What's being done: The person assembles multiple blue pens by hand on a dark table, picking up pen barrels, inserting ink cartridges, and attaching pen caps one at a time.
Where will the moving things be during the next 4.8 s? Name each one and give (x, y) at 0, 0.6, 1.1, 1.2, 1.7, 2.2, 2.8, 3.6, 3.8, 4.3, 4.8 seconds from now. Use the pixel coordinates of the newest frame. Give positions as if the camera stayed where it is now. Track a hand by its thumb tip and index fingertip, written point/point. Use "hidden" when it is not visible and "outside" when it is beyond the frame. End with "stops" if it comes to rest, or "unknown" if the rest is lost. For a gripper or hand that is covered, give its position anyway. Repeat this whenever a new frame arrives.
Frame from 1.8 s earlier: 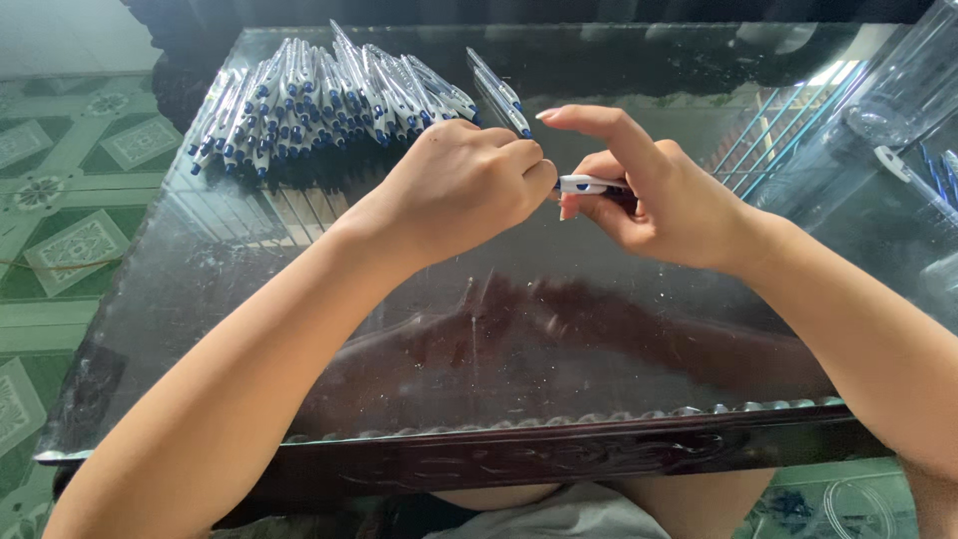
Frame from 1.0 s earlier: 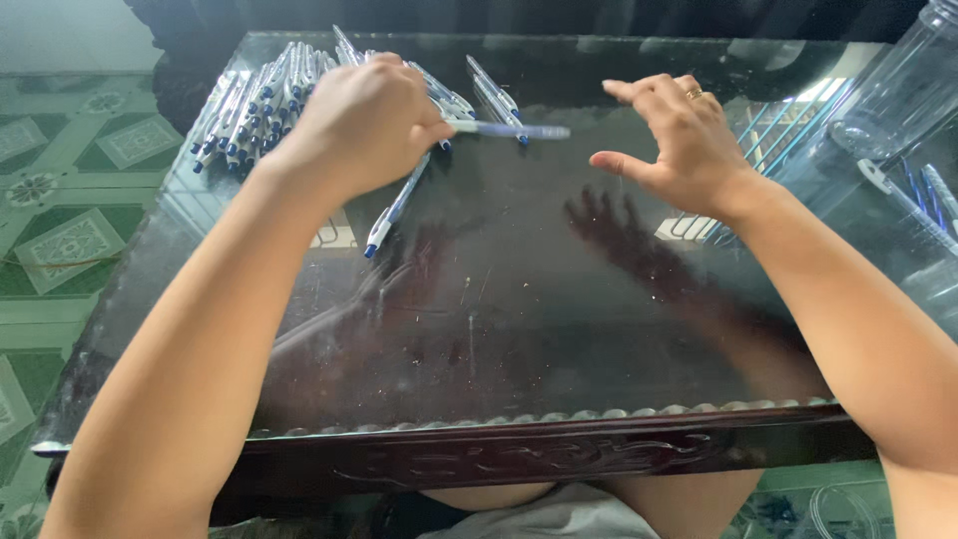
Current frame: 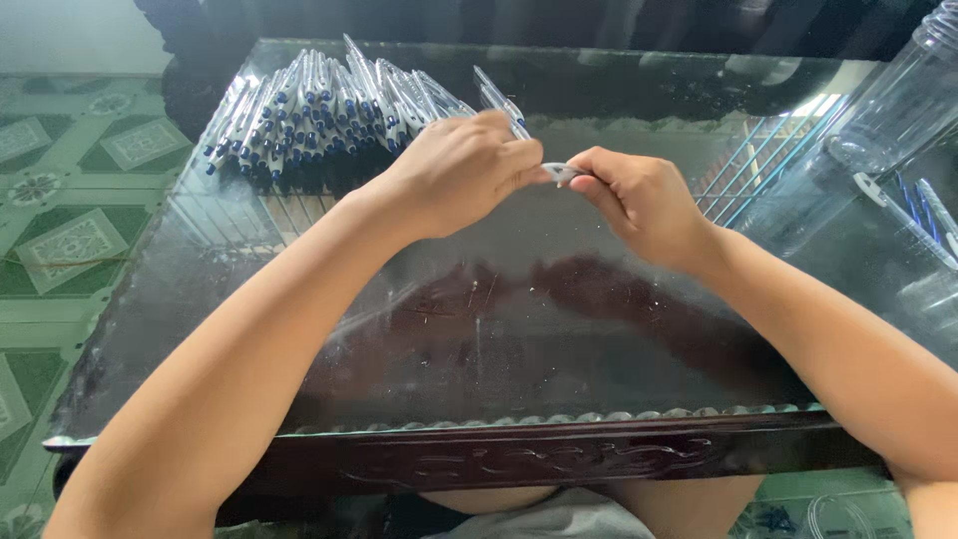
clear and white pen barrel: (572, 174) (590, 189) (657, 176) (665, 188) (720, 200) (638, 210) (643, 179) (685, 148) (713, 165) (741, 217) (772, 226)
clear and white pen barrel: (410, 221) (410, 221) (410, 221) (410, 221) (410, 221) (410, 221) (410, 221) (410, 221) (410, 221) (410, 221) (428, 184)
thin blue ink refill: hidden hidden hidden (562, 199) (556, 224) (555, 239) (559, 218) (608, 193) stops
short blue pen plunger: hidden hidden (538, 193) (519, 204) (484, 224) (481, 250) hidden hidden hidden (487, 223) (487, 223)
left hand: (548, 174)/(508, 182) (529, 195)/(513, 205) (507, 202)/(482, 231) (488, 211)/(469, 239) (459, 237)/(410, 226) (516, 252)/(481, 214) (509, 217)/(503, 211) (502, 199)/(480, 200) (541, 193)/(499, 184) (424, 188)/(363, 191) (375, 219)/(344, 231)
right hand: (576, 179)/(574, 190) (571, 200)/(577, 189) (596, 199)/(595, 188) (616, 207)/(600, 203) (671, 220)/(663, 219) (606, 234)/(611, 235) (611, 208)/(607, 212) (670, 145)/(674, 162) (711, 161)/(715, 177) (696, 193)/(718, 196) (672, 118)/(685, 97)

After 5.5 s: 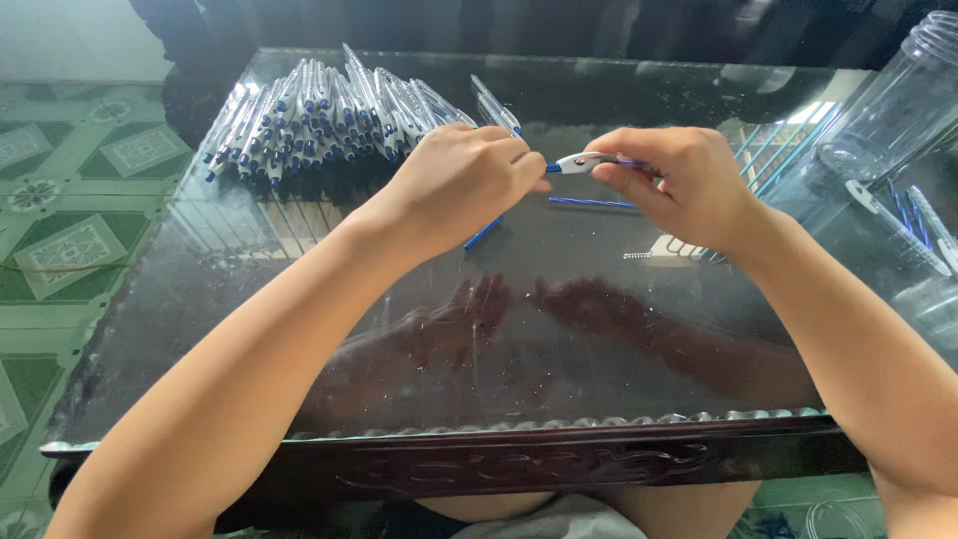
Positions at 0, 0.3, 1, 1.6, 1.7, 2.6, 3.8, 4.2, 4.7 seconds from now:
clear and white pen barrel: (602, 160) (597, 173) (655, 148) (639, 181) (637, 189) (694, 209) hidden (736, 200) (736, 200)
thin blue ink refill: hidden hidden (597, 149) (577, 188) (583, 199) (555, 184) stops
short blue pen plunger: (549, 168) (527, 163) (480, 152) hidden hidden (483, 232) stops
left hand: (538, 181)/(515, 181) (555, 181)/(525, 185) (443, 145)/(434, 185) (541, 204)/(503, 180) (569, 223)/(548, 207) (505, 182)/(485, 189) (473, 161)/(481, 154) (455, 126)/(470, 126) (486, 127)/(492, 140)
right hand: (597, 170)/(591, 161) (586, 185)/(578, 170) (636, 158)/(603, 158) (624, 190)/(583, 197) (606, 200)/(573, 206) (677, 224)/(675, 226) (602, 166)/(600, 163) (648, 316)/(616, 258) (640, 247)/(619, 192)

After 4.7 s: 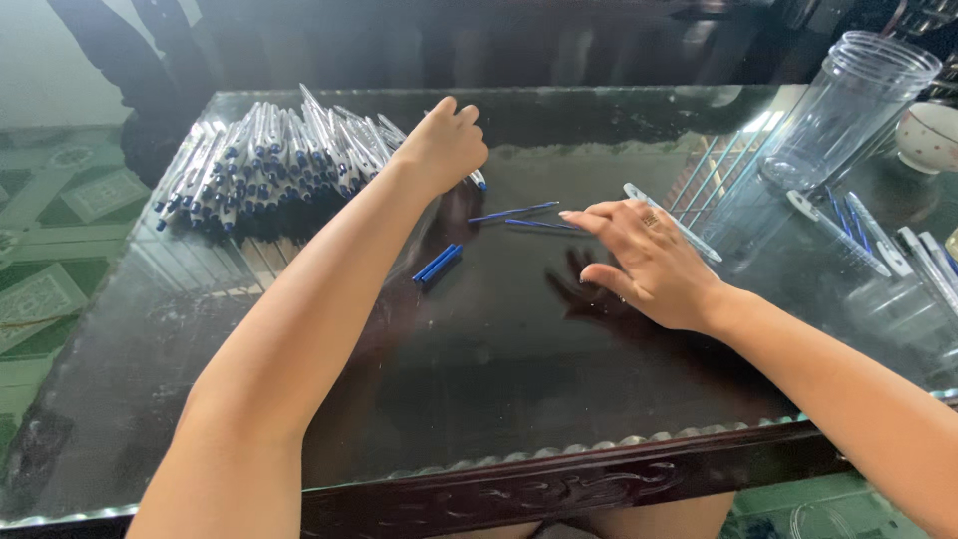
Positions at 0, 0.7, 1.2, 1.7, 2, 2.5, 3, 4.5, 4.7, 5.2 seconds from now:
clear and white pen barrel: (474, 175) (492, 168) (498, 165) (351, 245) (424, 215) (462, 211) (580, 197) (593, 200) (600, 225) (664, 178)
thin blue ink refill: hidden hidden hidden hidden hidden hidden (540, 203) (531, 196) (523, 207) (518, 218)
short blue pen plunger: hidden hidden hidden hidden hidden (473, 205) (412, 223) (419, 254) stops
left hand: (441, 159)/(448, 171) (488, 165)/(489, 159) (500, 160)/(502, 156) (496, 216)/(500, 206) (453, 192)/(443, 202) (447, 213)/(440, 236) (388, 214)/(369, 244) (506, 191)/(499, 191) (493, 205)/(491, 201) (478, 193)/(467, 181)
right hand: (588, 271)/(567, 218) (594, 255)/(577, 211) (600, 235)/(585, 194) (520, 240)/(496, 192) (506, 205)/(516, 214) (544, 204)/(495, 193) (596, 201)/(570, 202) (597, 221)/(596, 227) (604, 243)/(603, 252) (652, 193)/(659, 169)

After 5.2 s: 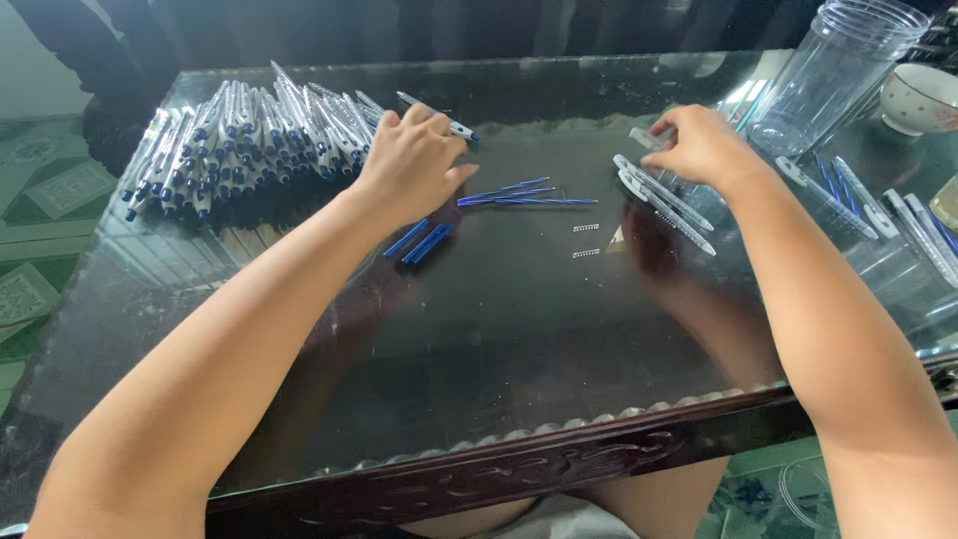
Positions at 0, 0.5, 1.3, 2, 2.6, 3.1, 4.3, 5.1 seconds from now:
clear and white pen barrel: (659, 147) (661, 185) stops
clear and white pen barrel: (439, 117) (439, 117) (462, 119) (477, 137) (516, 184) (504, 192) (595, 140) (569, 166)
left hand: (466, 171)/(453, 158) (398, 157)/(412, 139) (423, 134)/(442, 135) (473, 108)/(481, 117) (464, 215)/(469, 194) (477, 200)/(453, 229) (418, 219)/(401, 195) (492, 204)/(465, 212)
right hand: (644, 164)/(650, 139) (667, 173)/(675, 172) (607, 254)/(618, 267) (571, 229)/(593, 234) (508, 218)/(498, 191) (503, 210)/(491, 191) (547, 187)/(549, 178) (573, 171)/(559, 173)

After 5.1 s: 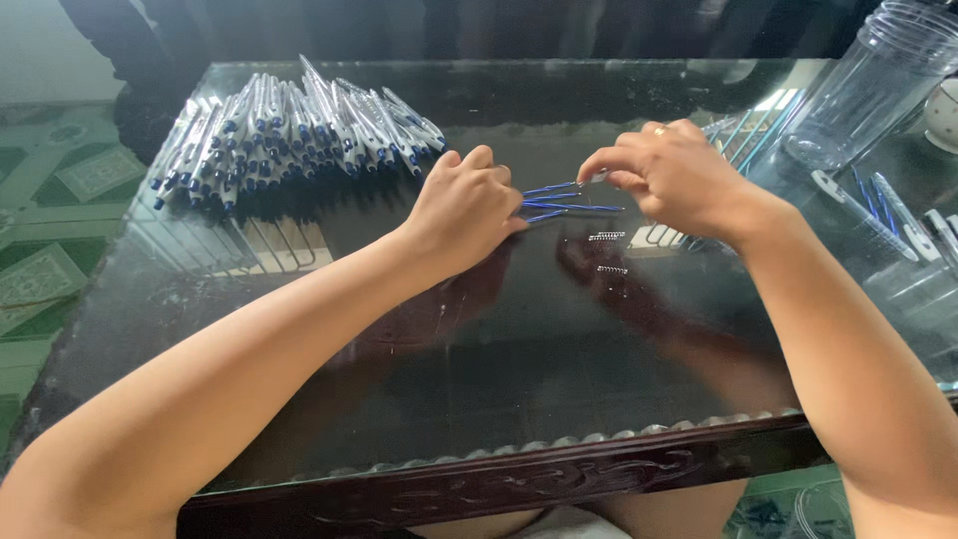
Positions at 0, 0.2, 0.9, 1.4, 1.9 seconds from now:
clear and white pen barrel: (606, 175) (619, 187) (689, 144) (688, 184) hidden
thin blue ink refill: (542, 216) (540, 211) (510, 220) stops
left hand: (518, 208)/(490, 216) (521, 210)/(502, 221) (371, 128)/(382, 124) (407, 169)/(395, 167) (489, 118)/(471, 160)
right hand: (604, 178)/(587, 179) (659, 203)/(597, 199) (692, 143)/(682, 139) (666, 155)/(670, 152) (572, 164)/(593, 76)

